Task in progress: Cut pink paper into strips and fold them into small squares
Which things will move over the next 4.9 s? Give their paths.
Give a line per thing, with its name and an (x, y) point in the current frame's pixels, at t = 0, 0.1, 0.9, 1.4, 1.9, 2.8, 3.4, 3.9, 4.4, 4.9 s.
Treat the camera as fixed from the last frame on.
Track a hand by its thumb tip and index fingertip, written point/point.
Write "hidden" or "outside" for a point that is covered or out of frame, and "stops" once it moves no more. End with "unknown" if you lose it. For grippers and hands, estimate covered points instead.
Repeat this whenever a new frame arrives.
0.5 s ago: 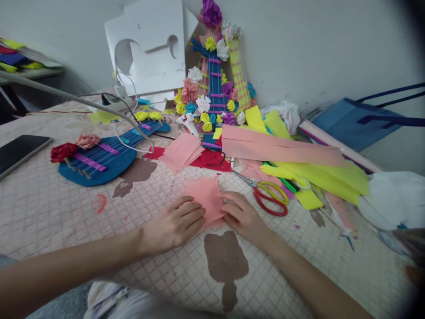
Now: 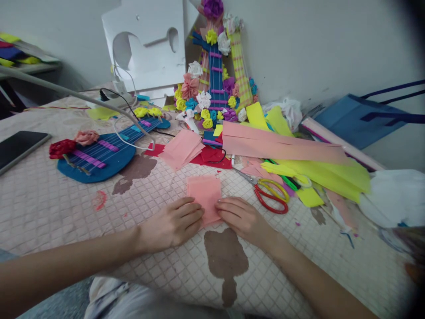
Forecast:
left hand: (199, 225)/(204, 222) (199, 226)/(204, 223) (197, 230)/(203, 225) (203, 220)/(211, 215) (202, 214)/(219, 196) (182, 200)/(193, 177) (205, 206)/(219, 184) (191, 202)/(208, 183) (193, 243)/(218, 207) (197, 242)/(217, 212)
right hand: (224, 218)/(215, 217) (225, 219)/(215, 217) (226, 221)/(214, 217) (219, 233)/(207, 222) (220, 232)/(208, 222) (220, 231)/(207, 221) (222, 232)/(208, 218) (228, 221)/(216, 217) (228, 216)/(220, 215) (228, 222)/(218, 219)

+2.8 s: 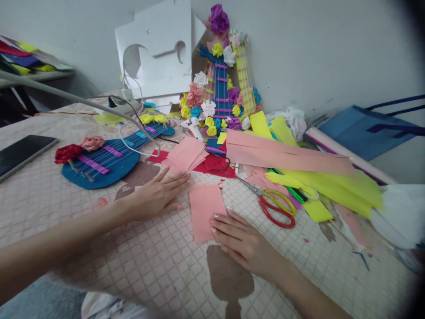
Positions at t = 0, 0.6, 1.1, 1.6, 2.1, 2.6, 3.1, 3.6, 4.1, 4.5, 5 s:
folded pink paper strip: (207, 212) (210, 215) (208, 214) (209, 214) (209, 212) (218, 194) (211, 213) (209, 213) (207, 214) (209, 211) (212, 194)
left hand: (185, 210)/(197, 186) (209, 218)/(223, 194) (195, 213)/(212, 194) (196, 259)/(223, 220) (200, 258)/(222, 225) (215, 193)/(217, 198) (217, 189)/(214, 192) (205, 177)/(206, 179) (207, 186)/(210, 189) (208, 182)/(211, 185) (205, 180)/(203, 180)
right hand: (224, 246)/(211, 235) (226, 247)/(212, 231) (233, 235)/(220, 230) (233, 229)/(225, 228) (232, 236)/(222, 233) (242, 203)/(234, 192) (226, 193)/(226, 191) (227, 225)/(225, 219) (227, 238)/(223, 244) (231, 219)/(229, 220) (240, 168)/(239, 165)

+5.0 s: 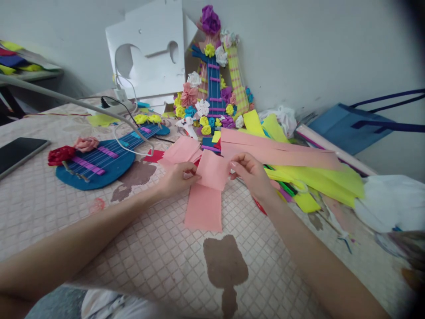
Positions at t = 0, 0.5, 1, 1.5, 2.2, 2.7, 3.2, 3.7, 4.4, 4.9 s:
folded pink paper strip: (207, 191) (207, 188) (207, 187) (206, 196) (205, 204) stops
left hand: (200, 177)/(198, 177) (200, 176)/(196, 175) (194, 178)/(190, 179) (194, 178)/(196, 181) (197, 183)/(198, 185) (197, 184)/(197, 185) (198, 186)/(197, 188) (195, 186)/(202, 185) (205, 210)/(212, 200) (204, 209)/(211, 199)
right hand: (232, 164)/(232, 162) (216, 182)/(217, 179) (219, 182)/(220, 183) (217, 177)/(218, 171) (222, 203)/(212, 202) (224, 206)/(212, 203) (225, 208)/(211, 204) (226, 209)/(212, 204) (215, 207)/(206, 190) (218, 201)/(215, 179)

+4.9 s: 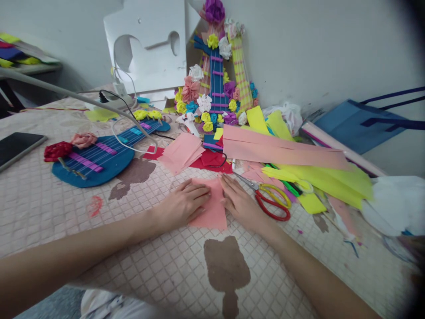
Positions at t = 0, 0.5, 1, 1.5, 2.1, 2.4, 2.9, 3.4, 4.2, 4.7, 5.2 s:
left hand: (205, 208)/(212, 199) (206, 209)/(213, 198) (207, 213)/(212, 200) (207, 211)/(224, 194) (200, 207)/(208, 185) (200, 212)/(210, 188) (197, 210)/(201, 184) (196, 206)/(208, 192) (196, 203)/(206, 192) (195, 196)/(206, 186) (194, 193)/(203, 184)
right hand: (219, 200)/(217, 177) (220, 217)/(214, 193) (215, 227)/(210, 196) (214, 233)/(210, 202) (214, 233)/(211, 202) (213, 214)/(209, 187) (222, 203)/(217, 182) (228, 187)/(221, 175) (232, 169)/(230, 170) (257, 173)/(254, 175) (228, 230)/(227, 220)

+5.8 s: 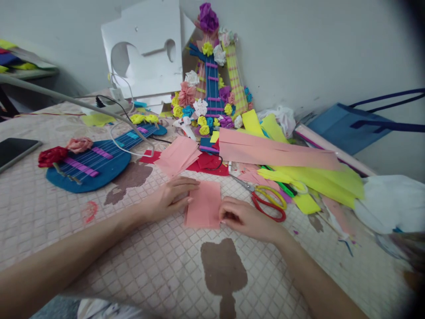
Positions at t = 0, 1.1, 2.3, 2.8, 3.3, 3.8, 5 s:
left hand: (192, 200)/(203, 191) (199, 214)/(207, 211) (191, 197)/(196, 199) (193, 203)/(196, 205) (197, 207)/(196, 206) (199, 226)/(207, 193) (190, 183)/(194, 177)
right hand: (226, 220)/(224, 223) (226, 204)/(225, 207) (220, 198)/(214, 184) (221, 198)/(218, 182) (209, 225)/(207, 188) (202, 225)/(204, 187) (217, 185)/(218, 185)

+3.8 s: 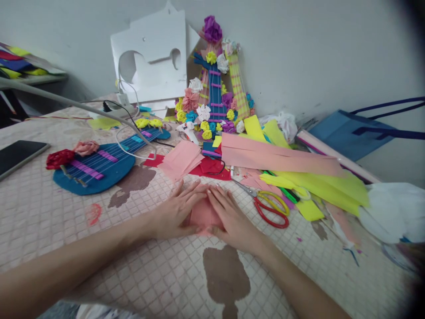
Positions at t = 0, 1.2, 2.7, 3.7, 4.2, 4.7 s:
folded pink paper strip: (205, 210) (206, 211) (195, 225) (198, 226) (194, 226) (187, 252)
left hand: (201, 231)/(210, 198) (193, 187)/(197, 182) (186, 171)/(189, 170) (184, 253)/(206, 226) (187, 220)/(194, 182) (174, 268)/(179, 270)
right hand: (205, 231)/(207, 192) (220, 189)/(221, 190) (221, 245)/(214, 236) (218, 205)/(218, 204) (220, 210)/(220, 212) (220, 217)/(211, 202)

